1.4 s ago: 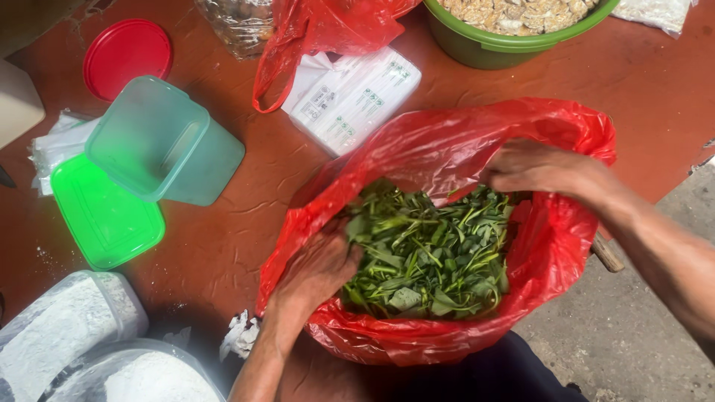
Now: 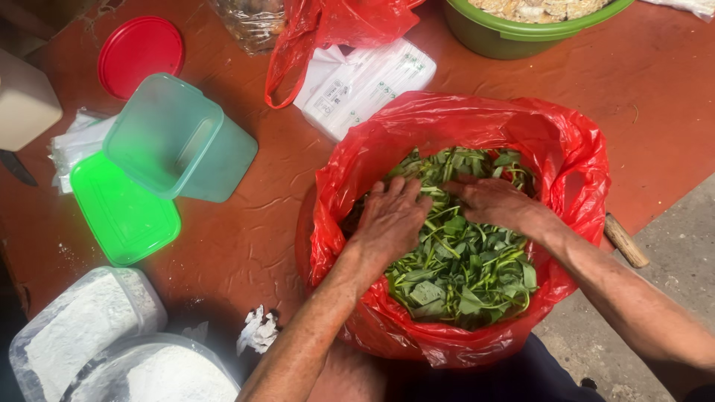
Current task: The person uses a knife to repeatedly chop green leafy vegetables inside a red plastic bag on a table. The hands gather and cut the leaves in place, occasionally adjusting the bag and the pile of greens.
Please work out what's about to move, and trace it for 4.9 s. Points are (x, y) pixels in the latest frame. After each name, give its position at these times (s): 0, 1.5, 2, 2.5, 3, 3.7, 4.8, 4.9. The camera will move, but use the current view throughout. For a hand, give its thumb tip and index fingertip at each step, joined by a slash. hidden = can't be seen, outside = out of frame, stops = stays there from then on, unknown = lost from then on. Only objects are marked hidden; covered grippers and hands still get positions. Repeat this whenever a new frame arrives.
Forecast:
red plastic bag of greens: (458, 229) (442, 229) (434, 234) (433, 223) (431, 225) (433, 235) (416, 214) (417, 214)
pile of leafy greens: (452, 237) (437, 236) (431, 241) (438, 241) (429, 246) (439, 263) (424, 250) (430, 245)
left hand: (394, 221)/(419, 203) (471, 193)/(458, 153) (451, 183)/(451, 160) (405, 239)/(424, 222) (472, 194)/(461, 139) (451, 196)/(449, 161) (415, 241)/(408, 212) (416, 257)/(410, 221)
right hand: (469, 215)/(444, 187) (550, 193)/(547, 163) (506, 156)/(496, 115) (517, 120)/(528, 53) (506, 131)/(502, 67) (523, 159)/(513, 143) (467, 91)/(468, 39) (467, 88)/(467, 35)

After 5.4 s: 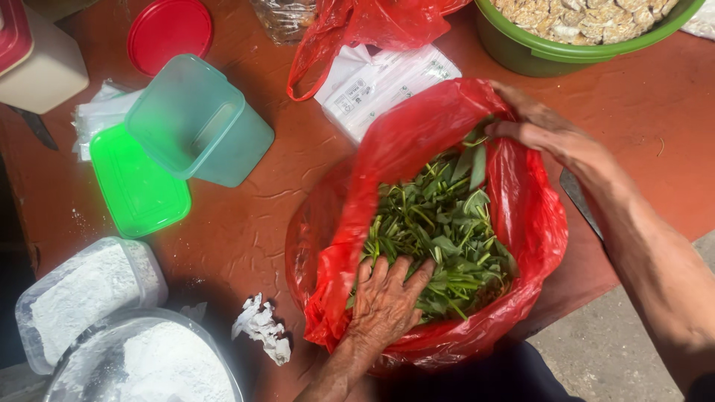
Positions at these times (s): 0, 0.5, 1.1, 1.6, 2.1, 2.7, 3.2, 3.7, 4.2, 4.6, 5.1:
red plastic bag of greens: (433, 229) (440, 223) (432, 222) (436, 221) (434, 220) (404, 210) (417, 206) (413, 199) stops
knife with wooden handle: (594, 226) (594, 226) (595, 217) (608, 224) hidden hidden (569, 210) (572, 226) (606, 247) (531, 284) (478, 302)
pile of leafy greens: (436, 234) (440, 235) (441, 236) (443, 237) (440, 241) (417, 218) (419, 218) (421, 215) (417, 221) (411, 220) (408, 223)
left hand: (415, 313)/(430, 262) (405, 305)/(423, 262) (403, 306)/(417, 262) (400, 303)/(409, 257) (396, 298)/(386, 256) (405, 257)/(387, 227) (439, 250)/(424, 202) (452, 269)/(431, 227) (420, 246)/(416, 226) (409, 254)/(407, 231) (374, 251)/(372, 226)
right hand: (501, 135)/(478, 95) (575, 175)/(569, 151) (591, 245)/(589, 196) (612, 223)/(612, 205) (499, 255)/(488, 250) (460, 178)/(440, 175) (566, 228)/(571, 195) (562, 225)/(557, 201) (594, 246)/(583, 243) (528, 298)/(516, 259) (476, 311)/(462, 268)

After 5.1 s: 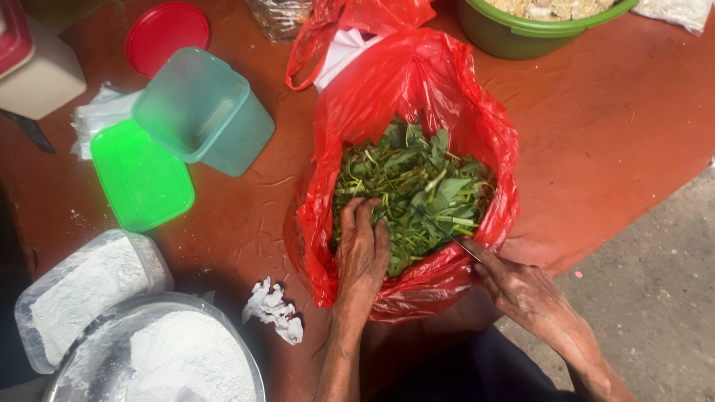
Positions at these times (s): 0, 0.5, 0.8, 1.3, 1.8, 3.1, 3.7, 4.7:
knife with wooden handle: (483, 264) (537, 247) (551, 246) (520, 216) (492, 218) (471, 204) (463, 210) (482, 229)
pile of leafy greens: (411, 195) (413, 181) (410, 190) (415, 182) (415, 182) (415, 182) (415, 182) (412, 201)
left hand: (382, 222)/(378, 200) (440, 235)/(443, 229) (455, 225)/(461, 222) (431, 206)/(436, 197) (434, 180)/(438, 174) (448, 191)/(455, 191) (458, 212)/(459, 204) (349, 217)/(351, 218)
right hand: (481, 275)/(465, 237) (527, 249)/(512, 224) (548, 249)/(528, 244) (530, 234)/(510, 209) (495, 232)/(477, 193) (473, 215)/(462, 185) (467, 219)/(446, 189) (504, 235)/(473, 216)

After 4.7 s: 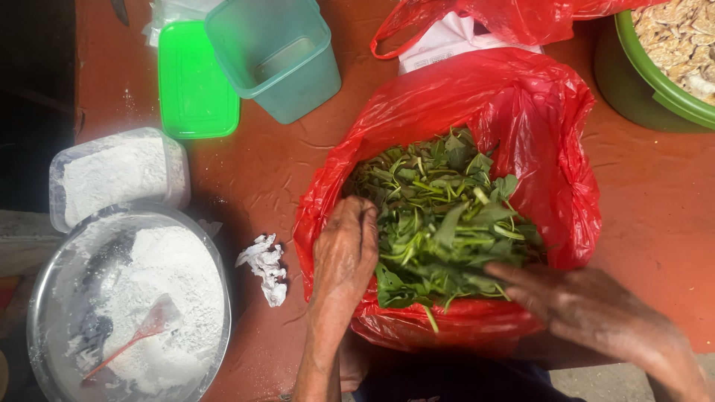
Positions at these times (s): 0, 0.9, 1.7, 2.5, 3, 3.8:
knife with wooden handle: (500, 281) (493, 308) (512, 302) (498, 281) (494, 248) (557, 225)
left hand: (367, 211)/(369, 211) (376, 255)/(379, 250) (430, 219)/(423, 200) (432, 224)/(442, 218) (454, 227)/(461, 227) (400, 221)/(394, 220)
right hand: (521, 300)/(498, 264) (511, 326)/(487, 288) (521, 320)/(496, 275) (499, 294)/(493, 235) (500, 264)/(478, 225) (552, 246)/(550, 208)

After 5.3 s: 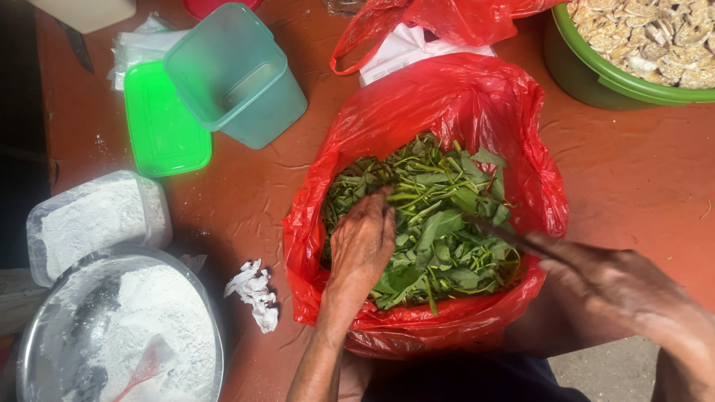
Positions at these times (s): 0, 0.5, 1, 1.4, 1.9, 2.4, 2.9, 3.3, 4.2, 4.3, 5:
knife with wooden handle: (536, 250) (537, 302) (463, 247) (509, 183) (469, 255) (478, 248) (505, 203) (521, 214) (535, 218) (528, 219) (548, 234)
pile of leafy greens: (422, 221) (424, 223) (417, 224) (427, 214) (430, 220) (429, 224) (437, 217) (436, 212) (436, 222) (435, 222) (431, 217)
left hand: (390, 209)/(387, 188) (426, 228)/(423, 214) (370, 220)/(368, 214) (391, 286)/(394, 278) (430, 337)/(424, 317) (416, 347)/(427, 340) (425, 350)/(429, 321) (407, 318)/(414, 316) (381, 242)/(370, 218) (390, 250)/(380, 206) (434, 270)/(430, 259)
right hand: (547, 278)/(530, 239) (558, 325)/(530, 287) (470, 262)/(450, 239) (515, 199)/(509, 171) (497, 272)/(471, 243) (513, 268)/(479, 245) (529, 224)/(513, 194) (542, 254)/(520, 229) (561, 242)/(541, 207) (549, 243)/(532, 206) (554, 254)/(542, 220)

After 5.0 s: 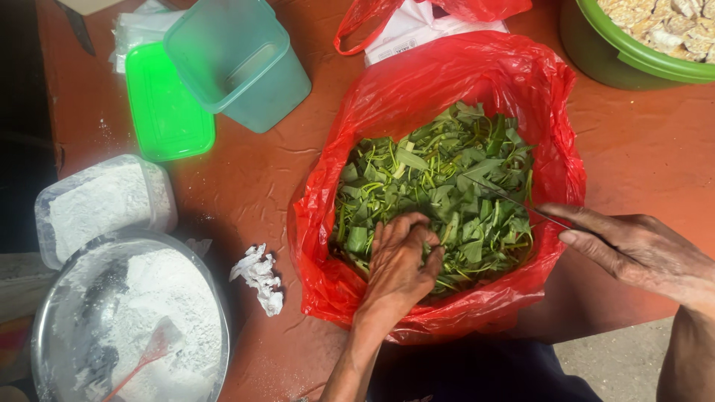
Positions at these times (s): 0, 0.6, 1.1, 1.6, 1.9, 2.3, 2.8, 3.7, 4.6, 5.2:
knife with wooden handle: (556, 221) (503, 254) (503, 254) (490, 259) (485, 253) (474, 256) (457, 287) (433, 316) (427, 306) (479, 200)
left hand: (438, 256)/(434, 244) (460, 276)/(458, 270) (455, 236)/(473, 236) (435, 216)/(445, 220) (444, 218)/(452, 224) (451, 228)/(458, 237) (414, 269)/(432, 262) (382, 328)/(396, 324) (400, 307)/(422, 301) (378, 239)/(387, 242)
right hand: (563, 241)/(550, 206) (516, 254)/(474, 236) (497, 271)/(482, 223) (491, 279)/(483, 229) (492, 272)/(480, 225) (483, 272)/(474, 229) (462, 310)/(461, 262) (435, 348)/(443, 300) (429, 328)/(438, 278) (475, 220)/(480, 174)

